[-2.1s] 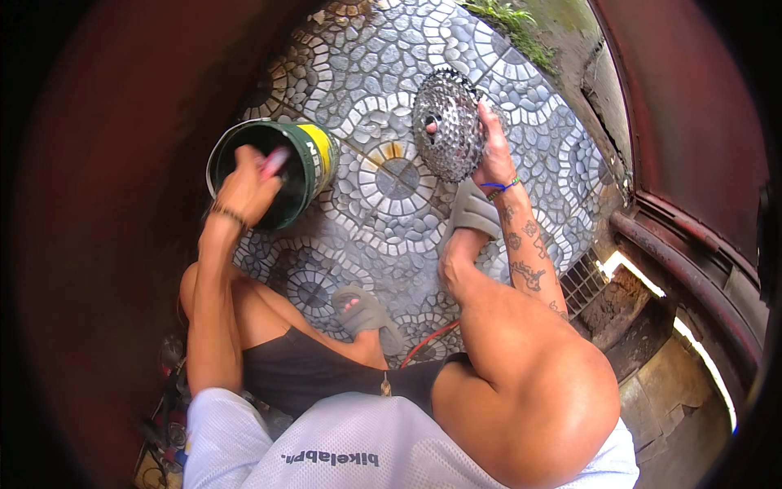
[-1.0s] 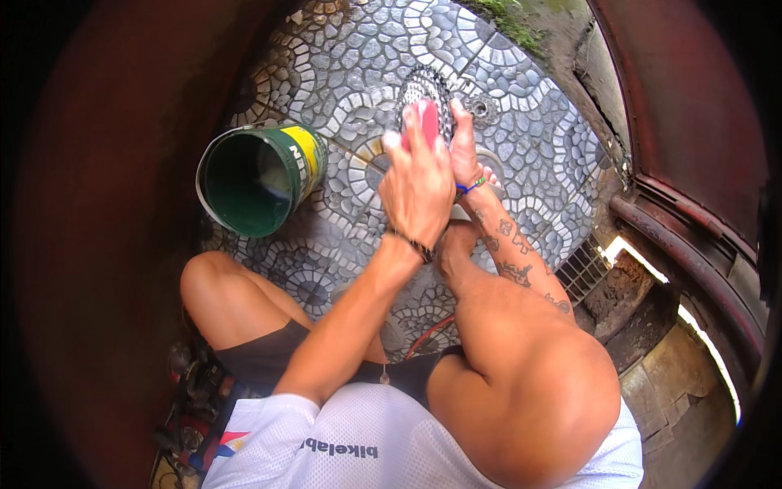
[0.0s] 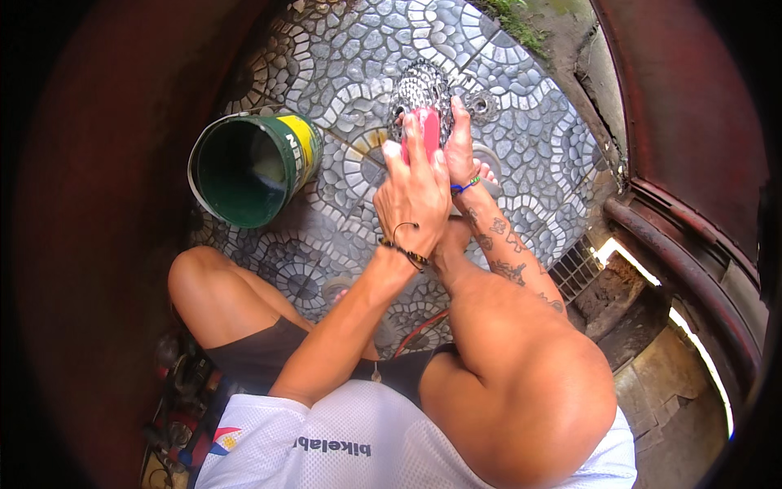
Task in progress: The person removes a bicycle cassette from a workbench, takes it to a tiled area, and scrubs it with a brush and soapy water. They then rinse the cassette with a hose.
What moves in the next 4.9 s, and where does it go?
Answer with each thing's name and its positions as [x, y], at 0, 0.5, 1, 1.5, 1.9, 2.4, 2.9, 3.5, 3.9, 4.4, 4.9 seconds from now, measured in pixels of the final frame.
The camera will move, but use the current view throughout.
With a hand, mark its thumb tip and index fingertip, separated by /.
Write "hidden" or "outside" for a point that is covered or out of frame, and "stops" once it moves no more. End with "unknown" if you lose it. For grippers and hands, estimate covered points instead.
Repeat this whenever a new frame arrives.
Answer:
silver bicycle cassette: [422, 108] [412, 109] [408, 113] [431, 89] [444, 106] [422, 114] [460, 87] [452, 92] [459, 111] stops
red scrub brush: [422, 136] [399, 75] [428, 137] [417, 107] [406, 81] [391, 47] [476, 124] [468, 138] [463, 92] [430, 55] [425, 86]
left hand: [437, 150]/[406, 113] [409, 86]/[376, 65] [434, 161]/[412, 126] [282, 165]/[279, 161] [278, 169]/[272, 162] [402, 56]/[378, 42] [485, 140]/[460, 92] [481, 147]/[470, 104] [470, 103]/[445, 79] [435, 50]/[421, 48] [428, 87]/[410, 69]
right hand: [454, 105]/[412, 101] [445, 89]/[397, 87] [455, 95]/[409, 98] [465, 72]/[439, 56] [486, 81]/[447, 75] [457, 101]/[414, 84] [510, 102]/[440, 84] [514, 100]/[462, 87] [501, 107]/[450, 87] [501, 105]/[455, 85] [507, 103]/[456, 86]

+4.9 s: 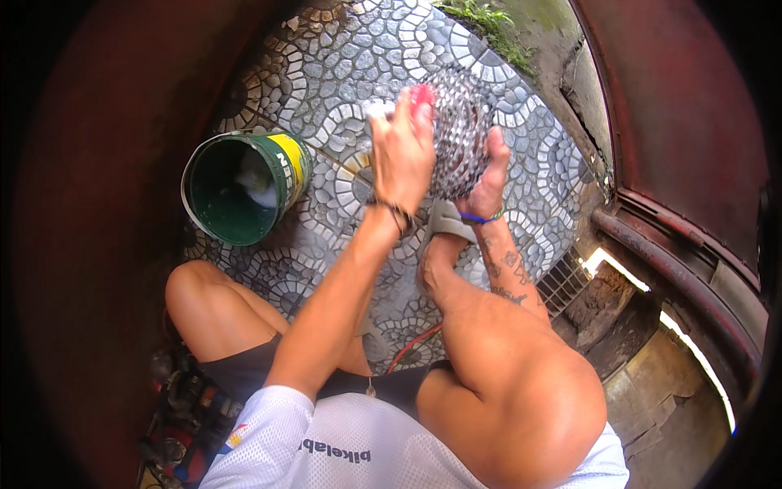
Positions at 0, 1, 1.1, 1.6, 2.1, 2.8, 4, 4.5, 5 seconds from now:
silver bicycle cassette: [452, 134] [404, 124] [404, 125] [404, 131] [405, 131] [405, 127] [392, 134] [393, 146] [395, 152]
red scrub brush: [422, 108] [346, 188] [351, 202] [390, 277] stops
yellow soapy sponge: [254, 178] [254, 178] [254, 178] [246, 176] [241, 174] [372, 120] [376, 141] [369, 140] [372, 151]
left hand: [426, 109]/[408, 91] [343, 197]/[329, 191] [346, 214]/[334, 204] [269, 175]/[256, 170] [242, 180]/[229, 152] [379, 140]/[378, 121] [371, 167]/[374, 158] [368, 156]/[369, 147] [365, 171]/[375, 160]
right hand: [501, 126]/[452, 109] [375, 165]/[373, 121] [375, 169]/[371, 128] [432, 146]/[462, 136] [434, 138]/[432, 127] [445, 134]/[429, 118] [402, 151]/[392, 128] [410, 140]/[389, 118] [413, 158]/[385, 137]

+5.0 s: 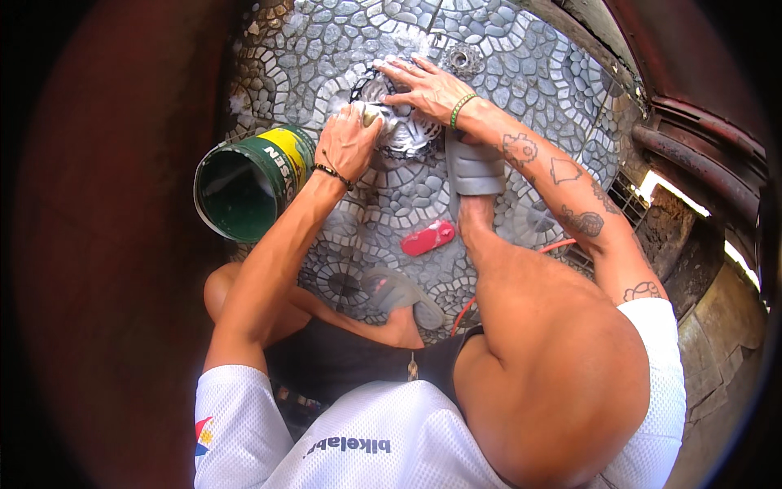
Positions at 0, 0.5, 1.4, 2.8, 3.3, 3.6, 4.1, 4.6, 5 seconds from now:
silver bicycle cassette: [396, 110] [394, 115] [399, 110] [399, 118] [395, 119] [402, 127] [400, 129] [395, 129] [404, 133]
yellow soapy sponge: [370, 116] [373, 148] [398, 129] [378, 123] [367, 131] [360, 132] [380, 136] [385, 161] [362, 133]
left hand: [369, 138]/[376, 124] [368, 170]/[372, 153] [400, 140]/[399, 137] [383, 136]/[383, 122] [373, 151]/[366, 135] [362, 148]/[360, 130] [383, 153]/[384, 144] [383, 179]/[386, 166] [367, 154]/[364, 138]
right hand: [417, 111]/[380, 99] [400, 109]/[381, 109] [421, 125]/[387, 97] [404, 112]/[389, 106] [402, 113]/[384, 110] [406, 124]/[384, 106] [415, 124]/[386, 96] [405, 117]/[379, 96] [395, 122]/[372, 110]

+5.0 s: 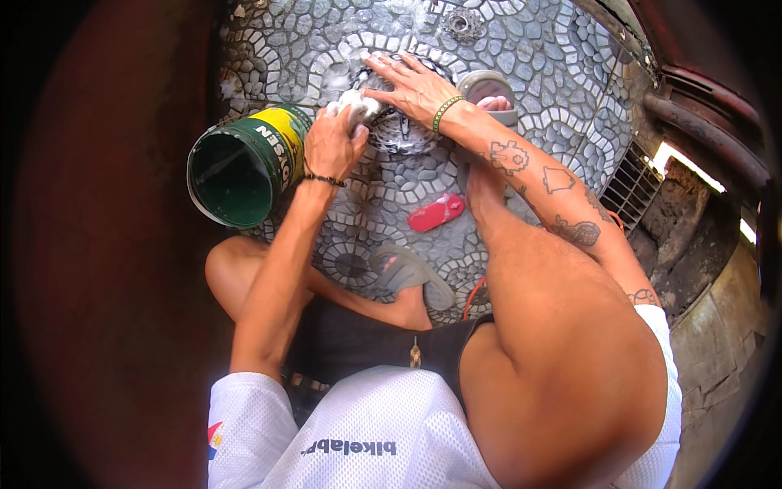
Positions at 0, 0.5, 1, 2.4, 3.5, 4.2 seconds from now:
silver bicycle cassette: [402, 104] [395, 103] [392, 103] [390, 107] [387, 108] [394, 117]
yellow soapy sponge: [357, 106] [368, 103] [370, 140] [362, 95] [356, 85] [374, 110]
left hand: [364, 128]/[360, 112] [369, 124]/[370, 112] [375, 143]/[371, 124] [369, 113]/[367, 102] [366, 100]/[356, 94] [377, 103]/[368, 103]
right hand: [392, 93]/[366, 83] [393, 85]/[368, 63] [389, 87]/[366, 69] [405, 119]/[378, 67] [404, 112]/[380, 58] [409, 126]/[399, 56]

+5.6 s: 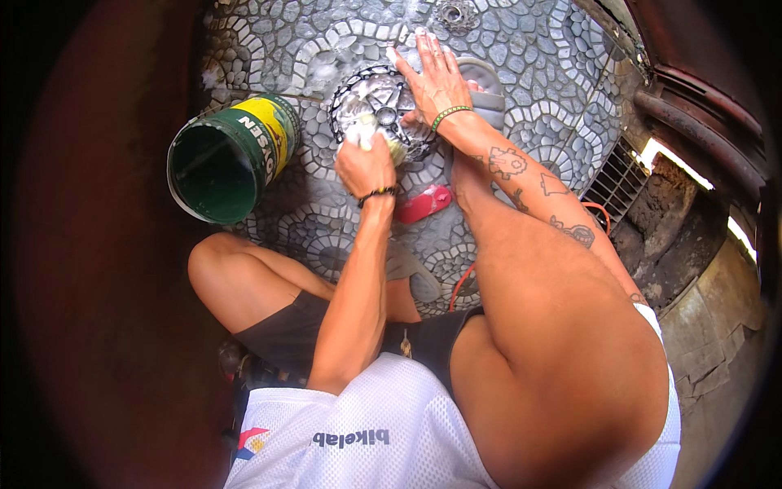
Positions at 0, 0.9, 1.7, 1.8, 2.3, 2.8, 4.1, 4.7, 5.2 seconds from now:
yellow soapy sponge: [373, 137] [384, 137] [320, 101] [288, 86] [300, 72] [300, 72] [444, 44] [360, 15] [442, 4]
small metal sprocket: [455, 15] [455, 15] [455, 15] [454, 13] [461, 28] [482, 17] hidden [462, 23] [483, 19]
left hand: [375, 132]/[363, 131] [398, 158]/[391, 146] [316, 94]/[298, 81] [288, 83]/[264, 77] [429, 204]/[425, 180] [406, 147]/[384, 123] [462, 68]/[470, 38] [352, 20]/outside [469, 31]/outside
right hand: [409, 117]/[392, 50] [411, 113]/[393, 54] [445, 20]/outside [442, 21]/outside [448, 19]/[474, 7] [504, 8]/[498, 10] [499, 18]/[444, 15] [488, 1]/[463, 3] outside

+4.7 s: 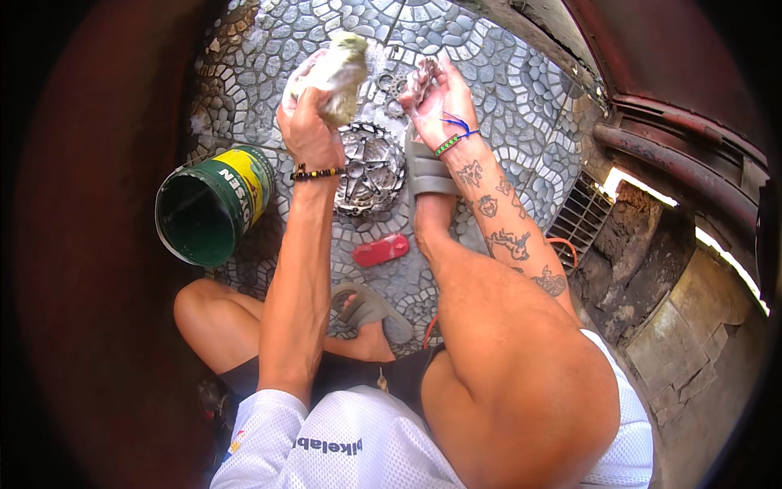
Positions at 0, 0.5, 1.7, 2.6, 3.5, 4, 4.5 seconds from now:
yellow soapy sponge: [330, 79] [401, 69] [333, 107] [402, 104] [370, 101] [325, 112] [332, 112]
small metal sprocket: [419, 84] [436, 82] [411, 121] [411, 121] [411, 121] [431, 87] [450, 65]
small metal sprocket: hidden hidden [423, 71] [459, 69] [435, 76] hidden hidden
left hand: [322, 86]/[324, 53] [423, 94]/[416, 54] [337, 116]/[327, 90] [398, 120]/[398, 94] [372, 115]/[372, 88] [321, 123]/[320, 96] [326, 120]/[325, 97]
right hand: [446, 58]/[424, 62] [467, 47]/[417, 43] [406, 85]/[423, 70] [471, 36]/[448, 33] [425, 71]/[422, 80] [418, 97]/[431, 83] [416, 95]/[422, 73]

